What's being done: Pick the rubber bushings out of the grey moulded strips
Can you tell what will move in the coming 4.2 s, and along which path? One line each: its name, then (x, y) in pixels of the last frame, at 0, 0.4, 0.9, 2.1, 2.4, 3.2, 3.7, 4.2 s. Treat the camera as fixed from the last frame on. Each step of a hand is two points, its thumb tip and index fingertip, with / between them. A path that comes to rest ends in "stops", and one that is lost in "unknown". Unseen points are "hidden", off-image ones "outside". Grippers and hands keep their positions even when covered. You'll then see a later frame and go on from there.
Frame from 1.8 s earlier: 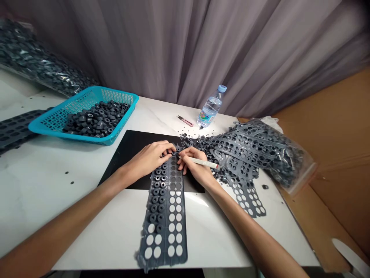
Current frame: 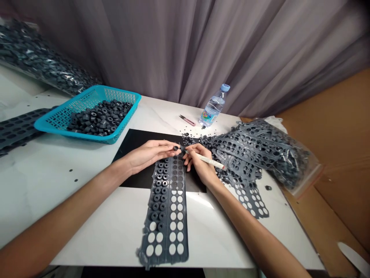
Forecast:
black rubber bushing: hidden hidden hidden hidden hidden hidden (170, 135) (178, 148)
left hand: (174, 148)/(179, 147) (176, 150)/(182, 149) (176, 150)/(184, 147) (169, 131)/(169, 128) (180, 150)/(181, 149) (178, 154)/(181, 150) (168, 134)/(171, 132) (175, 145)/(182, 145)

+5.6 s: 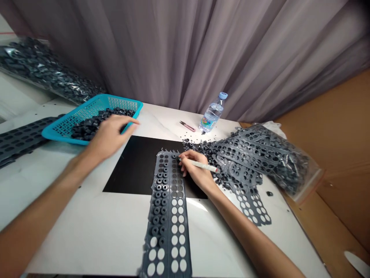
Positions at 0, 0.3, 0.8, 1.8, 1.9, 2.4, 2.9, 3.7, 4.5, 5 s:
white craft knife: (201, 165) (200, 165) (196, 165) (203, 166) (203, 166) (200, 167) (183, 184) (194, 171) (194, 171) (192, 174)
grey moulded strip: (168, 210) (168, 210) (169, 210) (168, 210) (168, 210) (168, 210) (167, 210) (166, 209) (166, 208) (164, 202)
left hand: (139, 126)/(140, 124) (175, 157)/(178, 156) (176, 150)/(177, 154) (171, 156)/(179, 158) (171, 155)/(179, 157) (169, 149)/(178, 150) (118, 123)/(122, 119) (165, 165)/(170, 165) (164, 164)/(170, 165) (150, 137)/(152, 138)
right hand: (182, 156)/(180, 159) (181, 157)/(180, 159) (180, 158)/(179, 161) (185, 153)/(184, 157) (184, 154)/(183, 157) (182, 156)/(181, 160) (172, 162)/(172, 161) (173, 166)/(173, 167) stops

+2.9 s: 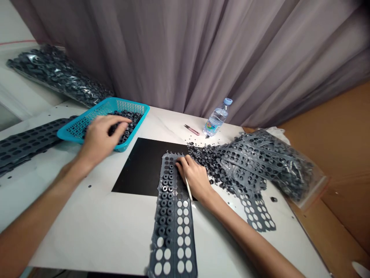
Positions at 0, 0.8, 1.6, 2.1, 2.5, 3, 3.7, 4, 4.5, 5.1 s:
white craft knife: (188, 186) (200, 174) (199, 174) (197, 177) (202, 175) (203, 176) (207, 180) (206, 179) (206, 180) (202, 176)
grey moulded strip: (174, 212) (174, 210) (175, 209) (174, 203) stops
black rubber bushing: hidden hidden hidden (158, 135) (168, 161) (174, 164) (177, 167) (177, 167) (170, 156) hidden
left hand: (129, 125)/(132, 121) (172, 167)/(176, 167) (171, 166)/(176, 167) (158, 139)/(160, 140) (166, 158)/(172, 157) (172, 162)/(179, 163) (175, 166)/(182, 166) (175, 168)/(181, 165) (168, 157)/(171, 153) (150, 139)/(152, 134)
right hand: (178, 164)/(178, 163) (179, 168)/(179, 170) (179, 168)/(178, 169) (179, 170)/(178, 172) (181, 161)/(181, 165) (184, 159)/(183, 162) (188, 160)/(186, 161) (188, 161)/(185, 162) (187, 162)/(184, 163) (181, 171)/(180, 169)

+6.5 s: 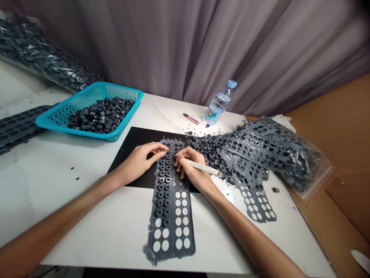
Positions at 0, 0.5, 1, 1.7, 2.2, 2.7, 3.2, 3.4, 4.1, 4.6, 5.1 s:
white craft knife: (201, 167) (203, 169) (200, 171) (200, 169) (200, 170) (200, 170) (200, 171) (199, 171) (194, 163) stops
grey moulded strip: (172, 197) (172, 197) (172, 196) (172, 192) (172, 192) (172, 192) (172, 192) (172, 192) (172, 193) (171, 193) (170, 189)
black rubber bushing: hidden hidden (172, 163) (164, 154) (169, 157) (169, 157) (138, 127) hidden hidden hidden hidden
left hand: (166, 153)/(170, 151) (169, 163)/(171, 161) (169, 164)/(173, 165) (161, 150)/(170, 151) (167, 156)/(176, 157) (168, 154)/(178, 155) (137, 125)/(146, 125) (89, 104)/(90, 98) (161, 158)/(169, 161) (162, 159)/(170, 161) (149, 133)/(149, 134)
right hand: (178, 158)/(178, 158) (180, 164)/(178, 163) (176, 165)/(176, 165) (178, 156)/(179, 159) (178, 154)/(179, 160) (179, 158)/(180, 161) (178, 156)/(178, 159) (177, 158)/(176, 161) (172, 160)/(170, 162) stops

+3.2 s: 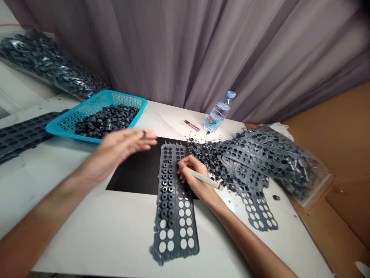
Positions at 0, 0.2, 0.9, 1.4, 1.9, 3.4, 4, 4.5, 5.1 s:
white craft knife: (202, 178) (201, 178) (197, 169) (196, 170) (197, 172) (198, 171) (198, 171) (198, 171) (198, 201)
black rubber bushing: hidden hidden hidden hidden (153, 139) (172, 165) stops
left hand: (144, 133)/(151, 132) (98, 112)/(99, 106) (164, 165)/(172, 167) (165, 165)/(173, 167) (153, 140)/(153, 141) (170, 166)/(179, 161) (172, 171)/(182, 162) (172, 171)/(182, 163) (172, 168)/(177, 160)
right hand: (180, 163)/(181, 165) (180, 164)/(179, 167) (175, 167)/(173, 168) (174, 166)/(172, 169) (175, 167)/(173, 169) (178, 156)/(177, 161) (178, 158)/(177, 161) (177, 158)/(176, 161) (177, 177)/(176, 166)

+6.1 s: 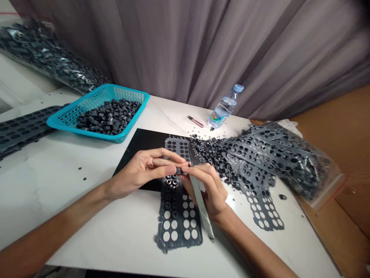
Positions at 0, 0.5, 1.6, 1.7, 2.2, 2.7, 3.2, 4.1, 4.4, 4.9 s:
white craft knife: (200, 202) (204, 204) (232, 166) (223, 174) (209, 178) (204, 179) (199, 180) (205, 179) (211, 174) (209, 193)
grey moulded strip: (179, 192) (179, 192) (171, 166) (170, 167) (171, 171) (167, 158) stops
black rubber bushing: hidden hidden hidden hidden hidden hidden (168, 176) (160, 150) (166, 159) (171, 167)
left hand: (175, 168)/(182, 161) (176, 167)/(184, 160) (166, 140)/(166, 140) (166, 140)/(167, 140) (168, 147)/(165, 151) (160, 136)/(164, 132) (162, 175)/(164, 176) (157, 145)/(160, 148) (164, 158)/(172, 157) (170, 164)/(177, 164)
right hand: (184, 177)/(185, 166) (188, 174)/(184, 167) (214, 148)/(214, 147) (199, 157)/(199, 158) (185, 168)/(183, 170) (182, 165)/(181, 167) (173, 176)/(174, 177) (178, 170)/(177, 171) (186, 162)/(185, 164) (185, 166)/(181, 164)

